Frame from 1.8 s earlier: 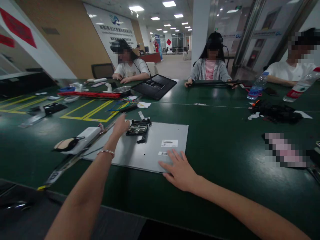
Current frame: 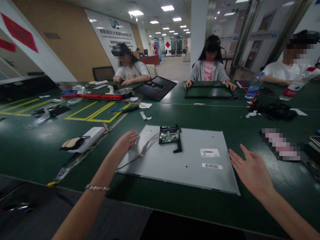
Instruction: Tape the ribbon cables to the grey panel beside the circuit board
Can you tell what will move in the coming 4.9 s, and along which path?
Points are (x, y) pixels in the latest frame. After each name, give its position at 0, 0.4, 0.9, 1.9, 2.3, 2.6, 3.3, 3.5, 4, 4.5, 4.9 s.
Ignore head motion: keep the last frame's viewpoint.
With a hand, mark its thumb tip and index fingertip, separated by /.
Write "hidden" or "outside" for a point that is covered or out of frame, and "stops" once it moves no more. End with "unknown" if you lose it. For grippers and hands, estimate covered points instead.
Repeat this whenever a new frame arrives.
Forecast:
grey metal display panel: (179, 157) (204, 159) (217, 159) stops
circuit board in black bracket with cables: (170, 137) (170, 137) (170, 137) (170, 137) (203, 138) (210, 144) (218, 155) stops
long strip of white tape: (143, 115) (143, 115) (143, 115) (143, 115) (143, 115) (143, 115) (143, 115) (143, 113) (143, 122) (147, 133) (146, 131)
short piece of white tape: (149, 118) (149, 118) (149, 118) (149, 118) (149, 118) (149, 118) (149, 118) (150, 117) (151, 123) (156, 135) (155, 136)
left hand: (133, 132)/(136, 130) (153, 135)/(156, 133) (172, 140)/(172, 136) (192, 149)/(186, 128) (200, 149)/(198, 125) (206, 156)/(205, 130) (167, 120)/(164, 113) (153, 118)/(150, 114) (156, 129)/(153, 124) (160, 142)/(156, 135) (155, 140)/(156, 133)

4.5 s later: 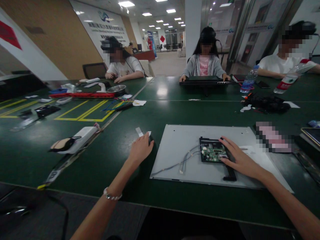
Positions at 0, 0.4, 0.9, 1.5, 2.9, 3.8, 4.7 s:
short piece of white tape: (149, 133) (149, 134) (149, 134) (150, 133) hidden (218, 136) (218, 138)
left hand: (153, 140)/(150, 133) (148, 138)/(150, 131) (155, 140)/(153, 132) (148, 139)/(146, 131) (218, 138)/(218, 141) (214, 136)/(217, 135) (143, 131)/(142, 125)

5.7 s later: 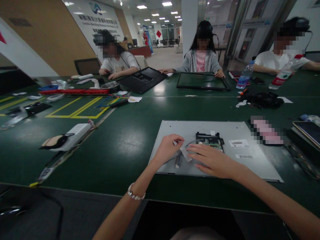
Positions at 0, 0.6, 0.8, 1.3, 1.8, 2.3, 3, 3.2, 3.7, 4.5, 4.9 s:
grey metal display panel: (208, 148) (208, 148) (208, 148) (208, 148) (208, 148) (208, 148) (208, 148) (208, 148) (207, 147) (199, 146) (194, 146)
long strip of white tape: (185, 153) (180, 149) (181, 148) (181, 149) (182, 145) (182, 144) (186, 149) (185, 146) stops
left hand: (182, 143)/(185, 142) (178, 151)/(183, 146) (181, 161)/(186, 155) (178, 159)/(183, 157) (179, 161)/(186, 151) (180, 157)/(186, 152) (182, 155)/(185, 149) (183, 154)/(184, 147) (189, 156)/(193, 149) (243, 183)/(243, 169) (250, 184)/(247, 166)
right hand: (197, 166)/(188, 157) (190, 168)/(184, 162) (189, 170)/(184, 163) (189, 172)/(182, 163) (189, 171)/(182, 159) (189, 172)/(183, 163) (228, 163)/(220, 152) (261, 155)/(257, 145) (262, 158)/(259, 149) (249, 159)/(247, 150) (242, 160)/(238, 152)

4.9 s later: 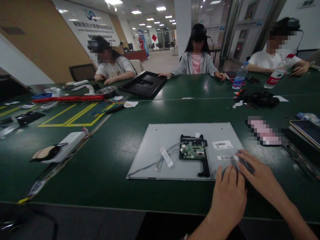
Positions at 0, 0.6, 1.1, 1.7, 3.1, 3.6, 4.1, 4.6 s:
grey metal display panel: (190, 151) (172, 149) (160, 148) (142, 147) (127, 145) stops
circuit board in black bracket with cables: (193, 149) (193, 149) (193, 149) (193, 149) (126, 139) (121, 130) stops
long strip of white tape: (166, 157) (166, 157) (166, 157) (166, 157) (166, 157) (166, 157) (133, 146) (97, 134)
left hand: (248, 191)/(244, 172) (232, 186)/(227, 163) (210, 184)/(205, 163) (167, 171)/(170, 160) (132, 147)/(124, 139) (130, 134)/(121, 129) (117, 133)/(110, 129) (97, 134)/(96, 135)
right hand: (239, 165)/(235, 156) (226, 175)/(213, 159) (208, 176)/(196, 160) (183, 174)/(176, 158) (155, 169)/(153, 155) (156, 169)/(153, 155) unknown

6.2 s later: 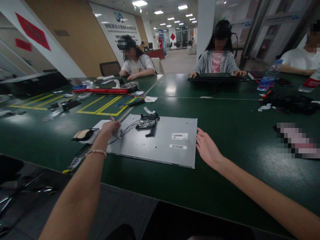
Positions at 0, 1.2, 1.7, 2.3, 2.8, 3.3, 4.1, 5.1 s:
grey metal display panel: (154, 139) (180, 149) (200, 153) (219, 154) (232, 155) (234, 154) (229, 151) (229, 151)
circuit board in black bracket with cables: (147, 123) (147, 123) (147, 123) (147, 123) (147, 123) (147, 123) (213, 132) (229, 144)
left hand: (120, 123)/(120, 123) (133, 128)/(133, 126) (151, 132)/(148, 126) (165, 133)/(163, 127) (175, 135)/(173, 129) (179, 138)/(174, 129) (207, 144)/(206, 119) (222, 157)/(224, 129)
right hand: (198, 133)/(197, 127) (248, 143)/(236, 136) unknown

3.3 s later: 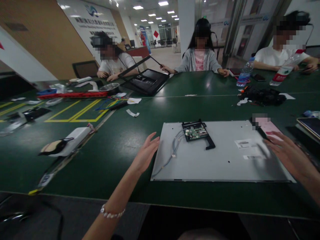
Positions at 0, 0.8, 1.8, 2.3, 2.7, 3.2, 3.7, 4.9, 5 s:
circuit board in black bracket with cables: (195, 131) (196, 131) (210, 141) (208, 141) (206, 140) stops
left hand: (160, 142)/(157, 133) (190, 144)/(188, 119) (203, 155)/(204, 128) (197, 154)/(199, 127) (195, 154)/(198, 127) (148, 119)/(148, 111) (139, 117)/(138, 115) (137, 115)/(137, 116) (137, 115)/(138, 116)

